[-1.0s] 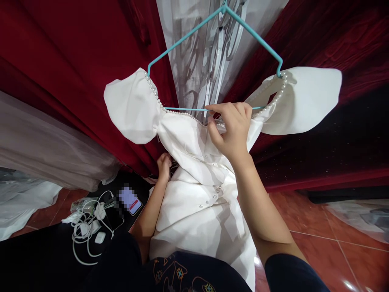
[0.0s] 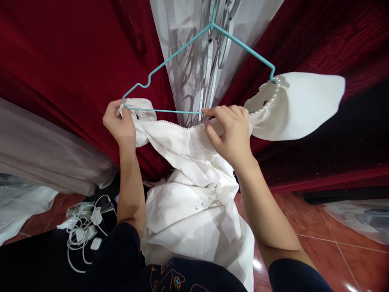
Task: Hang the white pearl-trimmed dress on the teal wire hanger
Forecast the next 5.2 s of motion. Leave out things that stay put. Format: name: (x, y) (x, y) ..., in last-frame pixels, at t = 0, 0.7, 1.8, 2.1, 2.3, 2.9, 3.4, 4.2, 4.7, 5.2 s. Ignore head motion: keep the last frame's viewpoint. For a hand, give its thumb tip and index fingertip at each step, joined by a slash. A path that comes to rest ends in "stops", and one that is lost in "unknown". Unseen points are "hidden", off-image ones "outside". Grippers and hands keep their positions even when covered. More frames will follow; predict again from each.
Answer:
white pearl-trimmed dress: (201, 174) (200, 178) (196, 184) (195, 187) (194, 186) (198, 185) (202, 179) (199, 183) (200, 177) (200, 183)
left hand: (125, 104)/(127, 101) (175, 120)/(186, 115) (155, 126)/(155, 117) (130, 118)/(130, 117) (111, 69)/(107, 68) (201, 116)/(216, 114) (194, 117)/(214, 115) (196, 121)/(211, 119) (132, 86)/(136, 80) (154, 130)/(163, 126)
right hand: (208, 124)/(201, 117) (254, 107)/(271, 82) (227, 115)/(220, 116) (230, 116)/(223, 118) (229, 117)/(222, 119) (227, 118)/(220, 116) (337, 87)/(360, 83) (207, 131)/(205, 115) (220, 124)/(211, 116) (217, 124)/(205, 115)

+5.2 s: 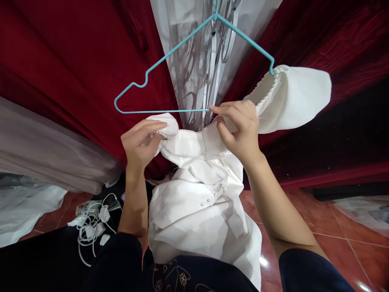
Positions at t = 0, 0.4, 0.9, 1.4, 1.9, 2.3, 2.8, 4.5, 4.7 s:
teal wire hanger: (213, 68) (217, 67) (211, 67) (210, 70) (223, 67) (221, 67) (223, 68) (214, 68) (214, 69)
left hand: (158, 128)/(166, 124) (178, 118)/(190, 115) (173, 117)/(186, 114) (168, 120)/(185, 115) (176, 121)/(193, 113) (174, 124)/(182, 118) (105, 78)/(106, 97) (197, 115)/(213, 114) (198, 114)/(211, 115)
right hand: (221, 120)/(209, 111) (238, 115)/(235, 100) (320, 70)/(303, 61) unknown

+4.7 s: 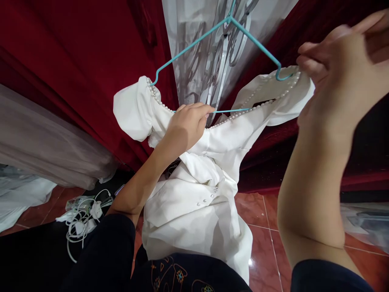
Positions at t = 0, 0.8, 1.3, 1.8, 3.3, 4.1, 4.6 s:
white pearl-trimmed dress: (202, 175) (207, 177) (205, 177) (204, 175) (203, 176) (203, 185) (203, 184)
teal wire hanger: (222, 71) (224, 72) (225, 73) (232, 70) (219, 70) (231, 70) (231, 71)
left hand: (203, 115)/(215, 117) (202, 120)/(221, 117) (198, 118)/(215, 112) (147, 84)/(152, 85) (178, 115)/(190, 114) (167, 131)/(166, 126) (118, 75)/(113, 84)
right hand: (326, 40)/(344, 43) (300, 77)/(314, 56) (217, 120)/(215, 110) (225, 116)/(219, 112) (318, 94)/(308, 86) (247, 114)/(237, 116) (247, 113)/(238, 115)

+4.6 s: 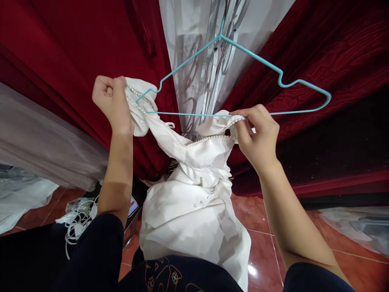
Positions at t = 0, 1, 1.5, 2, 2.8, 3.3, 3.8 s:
teal wire hanger: (221, 79) (214, 81) (212, 79) (214, 78) (220, 79) (223, 78) (217, 78)
left hand: (120, 82)/(116, 91) (192, 117)/(208, 119) (191, 116)/(208, 117) (194, 119)/(211, 121) (178, 113)/(182, 105) (164, 88)/(163, 82) (156, 123)/(162, 125)
right hand: (237, 117)/(230, 119) (299, 121)/(317, 116) (296, 78)/(306, 66) unknown

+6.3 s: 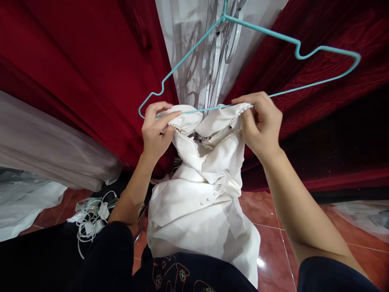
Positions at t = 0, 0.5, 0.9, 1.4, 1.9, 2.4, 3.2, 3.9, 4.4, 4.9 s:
white pearl-trimmed dress: (204, 183) (203, 184) (205, 181) (207, 181) (209, 173) (206, 175) (207, 173) (205, 179) (204, 175) (202, 181)
teal wire hanger: (230, 67) (231, 67) (230, 66) (224, 65) (217, 68) (216, 67) (222, 65) (215, 66) stops
left hand: (170, 120)/(175, 114) (113, 75)/(119, 87) (172, 59)/(171, 69) (193, 114)/(212, 111) (189, 114)/(207, 114) (188, 117)/(207, 113) (137, 83)/(144, 83) (168, 126)/(183, 122) (177, 115)/(193, 111) (177, 113)/(194, 110)
right hand: (242, 107)/(230, 106) (244, 103)/(231, 101) (243, 100)/(233, 99) (247, 107)/(239, 102) (368, 43)/outside (224, 117)/(220, 110) (228, 115)/(219, 108) (223, 117)/(212, 109) (274, 86)/(288, 55) (283, 120)/(270, 114)

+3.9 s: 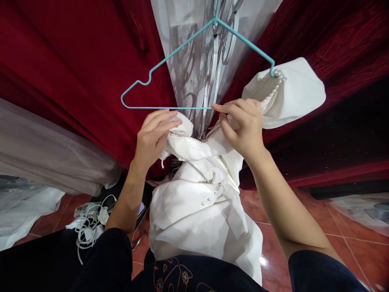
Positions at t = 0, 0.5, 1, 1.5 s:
white pearl-trimmed dress: (207, 180) (205, 176) (203, 182) (197, 179)
teal wire hanger: (213, 69) (216, 68) (214, 69) (220, 77)
left hand: (168, 128)/(183, 123) (177, 117)/(193, 113) (177, 115)/(193, 111) (170, 115)/(174, 112)
right hand: (222, 118)/(211, 110) (270, 87)/(283, 57) (280, 120)/(268, 114) (235, 109)/(227, 109)

